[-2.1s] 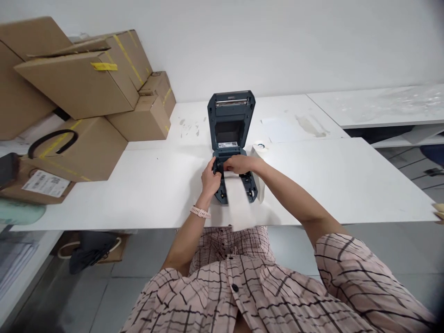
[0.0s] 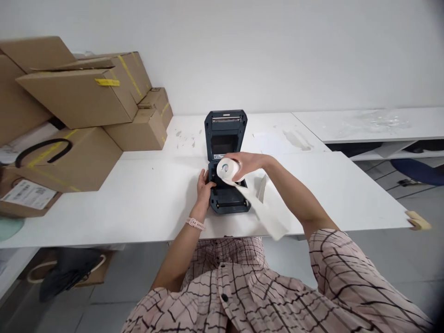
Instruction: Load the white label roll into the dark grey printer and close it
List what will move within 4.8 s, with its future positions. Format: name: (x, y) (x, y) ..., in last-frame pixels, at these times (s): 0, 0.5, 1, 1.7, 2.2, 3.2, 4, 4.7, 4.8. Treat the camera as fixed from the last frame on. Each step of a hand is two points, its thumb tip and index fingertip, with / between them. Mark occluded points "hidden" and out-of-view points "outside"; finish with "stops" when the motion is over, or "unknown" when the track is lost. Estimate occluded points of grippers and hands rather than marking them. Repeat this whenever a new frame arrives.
dark grey label printer: (226, 159) (226, 159) (226, 159) (226, 159) (226, 159) (230, 180) stops
left hand: (215, 184)/(204, 168) (216, 182)/(204, 167) (216, 181)/(205, 167) (217, 180)/(207, 170) (226, 206)/(213, 192) (214, 187)/(198, 179) (211, 204)/(206, 203) (223, 217)/(221, 230) (216, 213)/(216, 226)
right hand: (235, 179)/(223, 162) (223, 187)/(218, 173) (218, 223)/(219, 200) (218, 222)/(218, 198) (223, 222)/(219, 197) (245, 187)/(250, 173) (244, 194)/(249, 181) (241, 195)/(249, 177) (238, 197)/(244, 177)

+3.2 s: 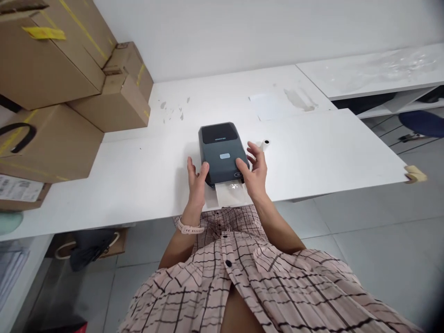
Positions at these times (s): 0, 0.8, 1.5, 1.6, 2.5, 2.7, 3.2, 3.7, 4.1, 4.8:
dark grey label printer: (223, 154) (222, 154) (222, 154) (222, 154) (223, 147) (219, 135) (217, 130) stops
large white label roll: (218, 151) (218, 151) (218, 151) (218, 151) (218, 151) (218, 151) (218, 151) (218, 149) (253, 118) (247, 128)
left hand: (205, 162)/(188, 155) (205, 181)/(200, 180) (218, 191)/(217, 204) (211, 189)/(213, 201) (195, 157)/(194, 141) (202, 149)/(193, 136) (207, 160)/(201, 146) stops
right hand: (238, 159)/(245, 143) (238, 166)/(244, 152) (235, 168)/(243, 147) (232, 171)/(237, 148) (256, 141)/(252, 121) (233, 109)/(255, 73) (215, 104)/(224, 62) (219, 161)/(201, 137) (248, 134)/(245, 92) (269, 139)/(264, 126)

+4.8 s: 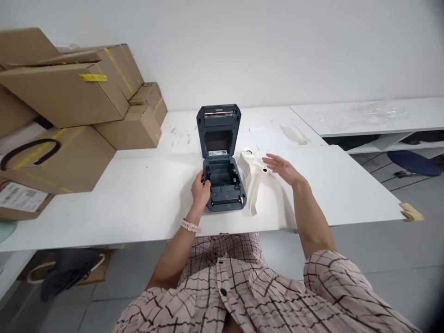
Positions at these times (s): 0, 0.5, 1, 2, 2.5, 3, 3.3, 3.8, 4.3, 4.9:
dark grey label printer: (221, 157) (221, 157) (221, 157) (221, 157) (225, 172) (223, 179) (224, 178) (223, 179) (223, 179) (225, 172)
small white paper roll: (263, 172) (229, 170) (219, 181) stops
left hand: (208, 182)/(204, 169) (209, 181)/(206, 168) (209, 180)/(206, 169) (219, 182)/(206, 172) (226, 209)/(201, 184) (216, 195)/(205, 183) (216, 196)/(207, 185) (222, 213)/(222, 225) (215, 215)/(211, 228) (195, 175)/(186, 157)
right hand: (267, 167)/(263, 155) (231, 178)/(221, 167) (222, 189)/(216, 186) (246, 139)/(243, 121) (247, 147)/(233, 143) (237, 192)/(244, 174) (238, 191)/(243, 177) (238, 191)/(242, 177) (228, 197)/(226, 184) (254, 175)/(254, 149)

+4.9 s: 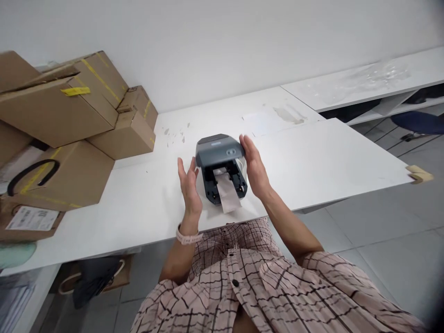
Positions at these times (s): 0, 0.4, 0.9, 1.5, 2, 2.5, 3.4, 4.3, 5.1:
dark grey label printer: (221, 165) (214, 152) (216, 150) (216, 150) (216, 150) (216, 150) (216, 150) (216, 150) (221, 171)
large white label roll: (243, 145) (243, 145) (243, 145) (243, 145) (243, 145) (234, 153) (218, 168) stops
small white paper roll: (220, 171) (220, 171) (218, 170) (267, 166) (263, 162) stops
left hand: (190, 172)/(179, 156) (215, 170)/(198, 159) (211, 174)/(193, 159) (210, 175)/(191, 161) (210, 175)/(192, 162) (211, 174)/(193, 161) (211, 177)/(198, 161) (223, 198)/(207, 182) (218, 188)/(202, 178)
right hand: (248, 163)/(244, 136) (217, 117)/(226, 87) (220, 171)/(217, 172) (265, 172)/(261, 165) (261, 156)/(256, 143) unknown

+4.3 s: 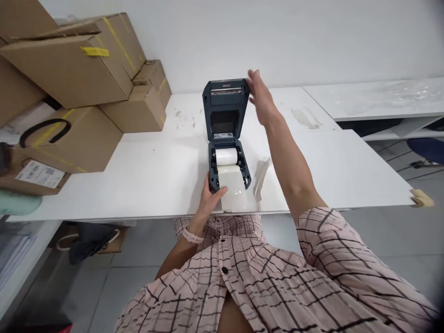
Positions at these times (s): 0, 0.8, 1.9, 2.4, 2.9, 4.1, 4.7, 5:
dark grey label printer: (226, 139) (229, 160) (228, 160) (228, 160) (228, 160) (229, 161) (229, 142) (227, 139)
left hand: (227, 185)/(212, 169) (224, 175)/(208, 164) (222, 190)/(212, 186) (232, 197)/(223, 208) (210, 181)/(207, 173) (209, 180)/(205, 168) (212, 156)/(208, 147) (214, 163)/(210, 153)
right hand: (256, 73)/(244, 72) (243, 169)/(249, 160) (244, 171)/(249, 161) (245, 172)/(251, 158) (229, 175)/(226, 166) (255, 175)/(254, 164) (239, 117)/(255, 91) (231, 110)/(242, 81)

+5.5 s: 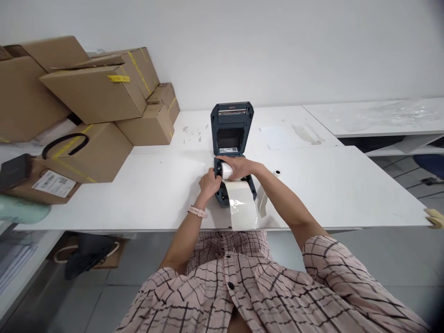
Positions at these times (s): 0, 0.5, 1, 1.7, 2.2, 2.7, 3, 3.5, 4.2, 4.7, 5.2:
dark grey label printer: (232, 154) (232, 154) (232, 154) (232, 154) (232, 154) (232, 154) (232, 154) (232, 154) (234, 175) stops
large white label roll: (231, 170) (263, 148) (257, 157) stops
small white paper roll: (276, 173) (276, 173) (276, 173) (229, 172) (231, 175) (231, 175) (231, 175) (231, 175) hidden hidden hidden
left hand: (217, 176)/(216, 172) (216, 176)/(216, 171) (216, 176)/(216, 171) (217, 176)/(217, 171) (224, 174)/(218, 166) (225, 174)/(218, 166) (225, 175)/(218, 168) (233, 198)/(215, 182) (227, 185)/(220, 175) (236, 207)/(233, 221) (226, 209)/(222, 219)
right hand: (229, 181)/(215, 157) (257, 154)/(258, 132) (280, 169)/(276, 156) (231, 174)/(226, 171) (234, 191)/(228, 188) (235, 197)/(228, 194) (240, 193)/(232, 184) (256, 106)/(244, 101) (244, 184)/(253, 171) (246, 184)/(253, 171) (239, 188)/(236, 172)

